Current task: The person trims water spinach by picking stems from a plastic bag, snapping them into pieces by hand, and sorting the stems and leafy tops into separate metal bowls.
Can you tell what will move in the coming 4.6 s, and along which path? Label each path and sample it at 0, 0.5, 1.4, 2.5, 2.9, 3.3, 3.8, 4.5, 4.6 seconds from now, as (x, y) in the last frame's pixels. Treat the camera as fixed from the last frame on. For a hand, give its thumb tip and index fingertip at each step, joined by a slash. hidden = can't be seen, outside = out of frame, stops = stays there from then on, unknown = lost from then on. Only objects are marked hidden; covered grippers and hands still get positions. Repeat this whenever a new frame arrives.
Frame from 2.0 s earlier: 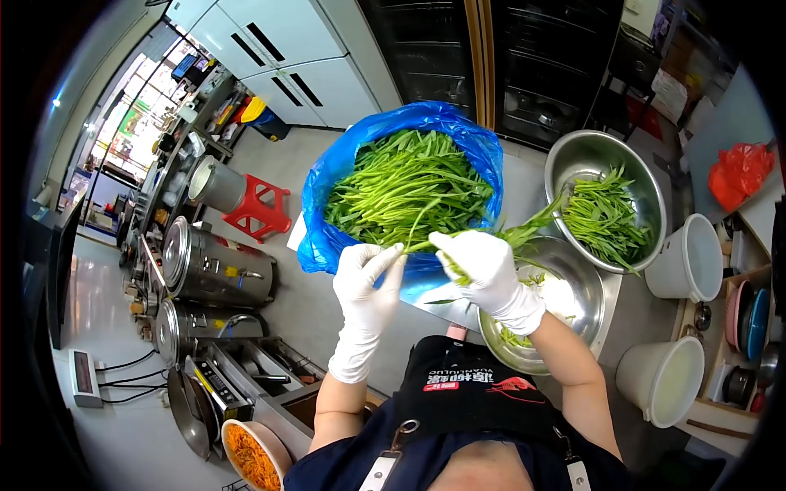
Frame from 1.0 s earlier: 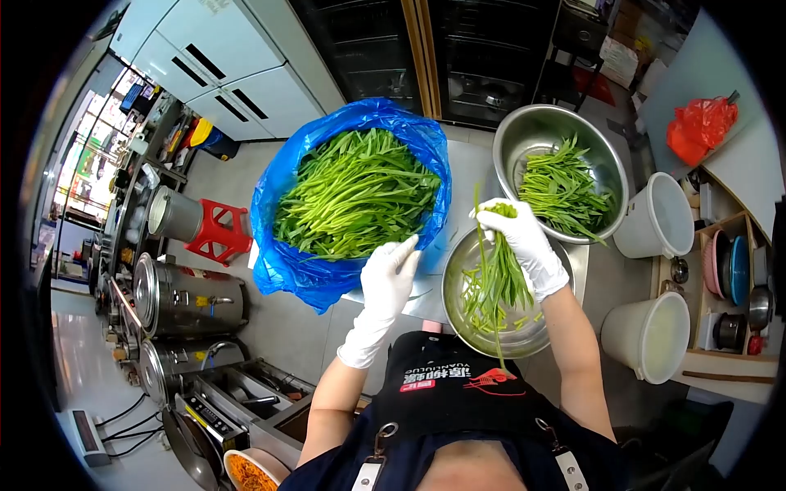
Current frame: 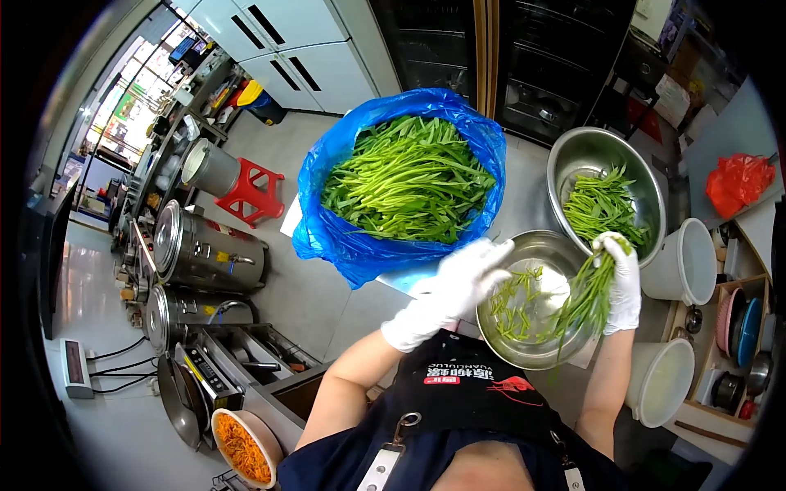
bunch of water spinach tops: (592, 288) (573, 290) (562, 219) (563, 223) (551, 244) (603, 274) (568, 288) (530, 282) (521, 283)
water spinach stem: hidden (390, 186) (443, 215) (465, 228) (475, 253) hidden hidden hidden hidden
water spinach stem: hidden hidden hidden hidden hidden hidden (377, 196) (413, 191) (414, 203)
left hand: (503, 268)/(505, 254) (376, 196)/(374, 190) (375, 237)/(384, 224) (444, 245)/(452, 234) (468, 261)/(479, 255) (467, 243)/(465, 229) (363, 205)/(362, 200) (378, 223)/(385, 226) (388, 230)/(394, 236)
right hand: (607, 238)/(602, 241) (581, 238)/(576, 238) (488, 213)/(484, 200) (495, 227)/(494, 220) (491, 246)/(488, 236) (621, 233)/(617, 227) (584, 240)/(578, 241) (518, 238)/(518, 230) (502, 239)/(503, 232)

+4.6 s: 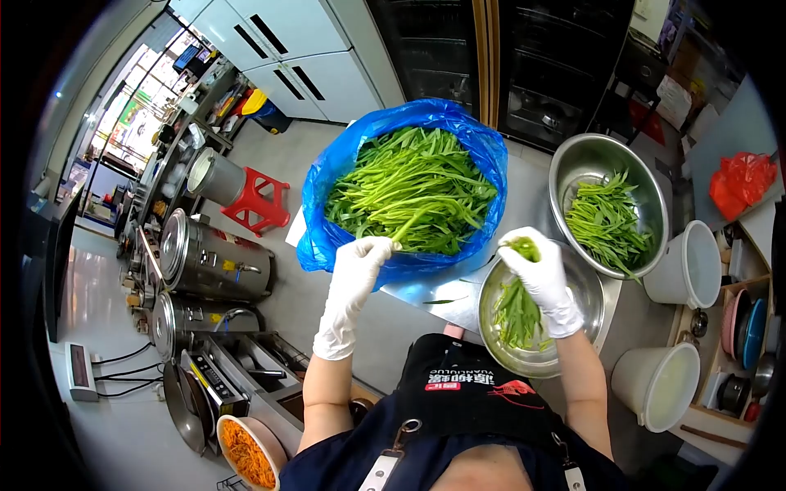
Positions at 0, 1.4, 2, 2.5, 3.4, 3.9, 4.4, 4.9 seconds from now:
bunch of water spinach tops: (521, 295) (549, 242) (520, 269) (531, 257) (600, 304) (571, 305) (544, 295) (565, 245)
water spinach stem: (415, 216) (437, 251) (445, 243) (449, 264) hidden hidden hidden hidden
water spinach stem: hidden hidden hidden hidden (399, 186) (435, 146) (471, 198) (471, 242)
left hand: (390, 244)/(396, 249) (384, 274)/(391, 262) (397, 270)/(398, 261) (443, 273)/(447, 268) (385, 199)/(383, 203) (387, 185)/(383, 185) (432, 228)/(431, 232) (467, 249)/(461, 247)
right hand: (502, 252)/(502, 244) (476, 243)/(470, 231) (506, 216)/(504, 217) (456, 280)/(450, 264) (621, 261)/(616, 258) (580, 256)/(577, 258) (529, 251)/(528, 241) (488, 254)/(482, 240)

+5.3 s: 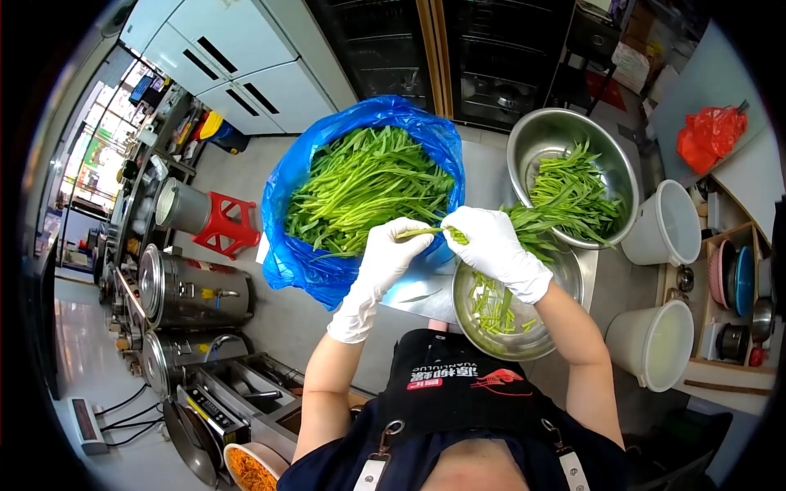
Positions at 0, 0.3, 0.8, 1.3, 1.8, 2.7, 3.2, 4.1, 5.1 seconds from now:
bunch of water spinach tops: (528, 226) (534, 227) (561, 239) (555, 245) (582, 237) (581, 187) (584, 180) (584, 180) hidden
water spinach stem: (425, 231) (438, 233) (469, 225) (480, 232) (487, 263) hidden hidden hidden hidden
left hand: (430, 240)/(431, 232) (431, 239)/(427, 233) (448, 225)/(444, 209) (478, 234)/(479, 239) (480, 264)/(483, 263) (428, 299)/(421, 273) (429, 293)/(427, 270) (452, 293)/(453, 278) (313, 254)/(308, 245)
right hand: (449, 239)/(449, 229) (459, 244)/(457, 230) (498, 232)/(498, 230) (487, 238)/(488, 232) (595, 181)/(590, 176) (550, 175)/(551, 159) (558, 222)/(559, 218) (565, 210)/(564, 209) (489, 206)/(489, 201)

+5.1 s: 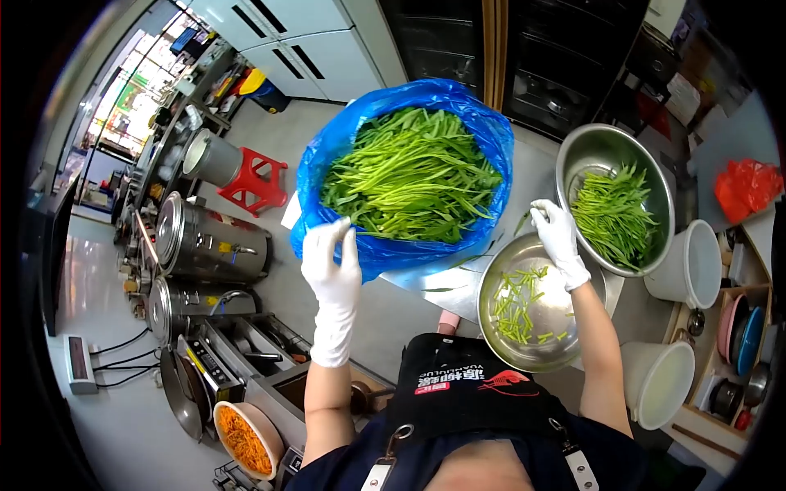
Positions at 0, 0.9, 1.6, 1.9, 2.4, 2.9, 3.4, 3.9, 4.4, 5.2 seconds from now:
bunch of water spinach tops: hidden hidden hidden hidden (515, 233) (505, 234) (583, 257) (573, 294) (545, 281) (506, 280)
water spinach stem: hidden (376, 166) (447, 170) (459, 189) (454, 214) (429, 249) hidden hidden hidden hidden
water spinach stem: hidden hidden hidden hidden hidden hidden hidden (390, 175) (397, 182) (476, 245)
left hand: (349, 231)/(347, 221) (337, 177)/(338, 171) (380, 234)/(384, 232) (384, 248)/(388, 244) (400, 251)/(402, 245) (428, 258)/(427, 261) (515, 308)/(514, 285) (378, 172)/(371, 170) (365, 186)/(363, 181) (466, 263)/(468, 259)
right hand: (533, 212)/(533, 207) (518, 257)/(517, 251) (450, 243)/(445, 230) (480, 222)/(467, 200) (510, 188)/(501, 187) (444, 268)/(430, 245) (591, 212)/(584, 208) (579, 242)/(571, 245) (538, 236)/(534, 232) (491, 233)/(486, 230)

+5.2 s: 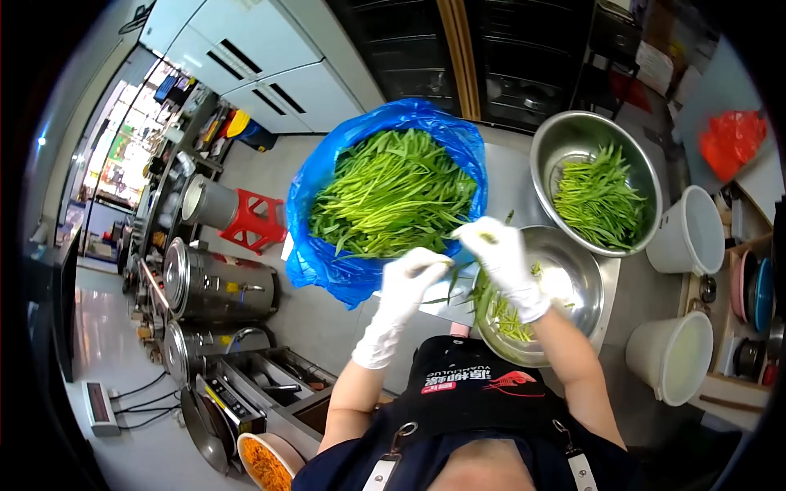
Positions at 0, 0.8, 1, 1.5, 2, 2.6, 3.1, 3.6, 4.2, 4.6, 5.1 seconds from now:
bunch of water spinach tops: (485, 280) (531, 268) (531, 270) (517, 253) (560, 271) (540, 279) (534, 285) (508, 280) (536, 229) (544, 236) (517, 248)
water spinach stem: hidden (359, 179) (364, 154) (452, 241) hidden hidden hidden hidden hidden hidden hidden
water spinach stem: hidden hidden hidden hidden hidden (358, 189) (349, 145) (351, 121) (448, 236) (444, 231) (457, 227)
left hand: (445, 269)/(447, 266) (357, 187)/(353, 187) (351, 183)/(348, 182) (436, 260)/(437, 260) (481, 293)/(483, 274) (354, 197)/(352, 194) (338, 180)/(338, 175) (352, 180)/(361, 176) (436, 247)/(439, 236) (409, 241)/(411, 232) (423, 247)/(426, 246)
right hand: (464, 237)/(459, 235) (531, 232)/(522, 236) (531, 229)/(522, 231) (448, 268)/(438, 247) (557, 225)/(553, 227) (537, 244)/(531, 248) (529, 249)/(525, 254) (485, 247)/(487, 243) (468, 243)/(457, 224) (480, 231)/(478, 227) (522, 192)/(517, 189)

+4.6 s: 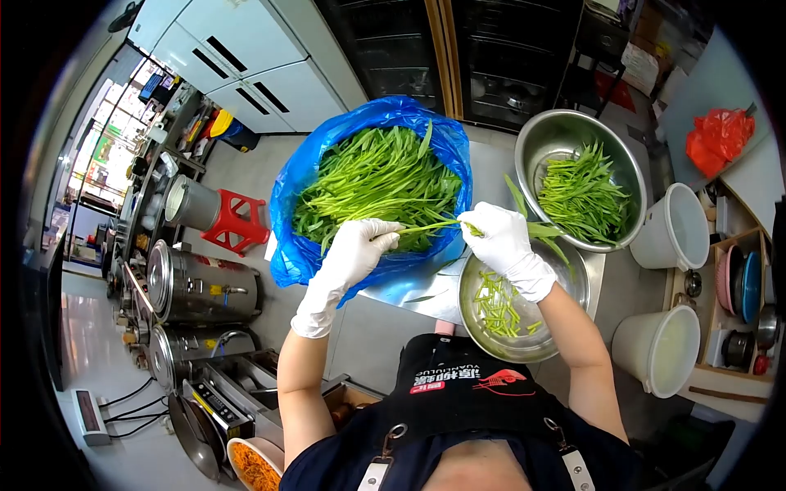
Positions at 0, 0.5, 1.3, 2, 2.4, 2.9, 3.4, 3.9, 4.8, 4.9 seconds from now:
bunch of water spinach tops: (531, 231) (503, 243) (526, 256) (502, 269) (514, 269) (498, 254) (504, 258) (504, 247) (519, 279) (519, 280)
water spinach stem: (430, 227) (443, 224) (491, 276) hidden hidden hidden hidden hidden hidden hidden
water spinach stem: hidden hidden hidden (363, 215) (383, 206) (404, 227) (429, 242) (427, 252) (488, 217) (489, 219)
left hand: (395, 238)/(397, 229) (409, 244)/(412, 242) (487, 279)/(485, 270) (352, 224)/(345, 217) (347, 214)/(343, 207) (356, 243)/(353, 234) (391, 249)/(388, 235) (393, 261)/(395, 251) (432, 264)/(434, 250) (434, 261)/(435, 244)
right hand: (467, 227)/(464, 223) (508, 187)/(503, 185) (526, 219)/(521, 220) (492, 226)/(487, 231) (502, 229)/(497, 234) (466, 229)/(466, 221) (453, 248)/(449, 237) (458, 255)/(456, 243) (506, 234)/(502, 238) (506, 237)/(502, 241)

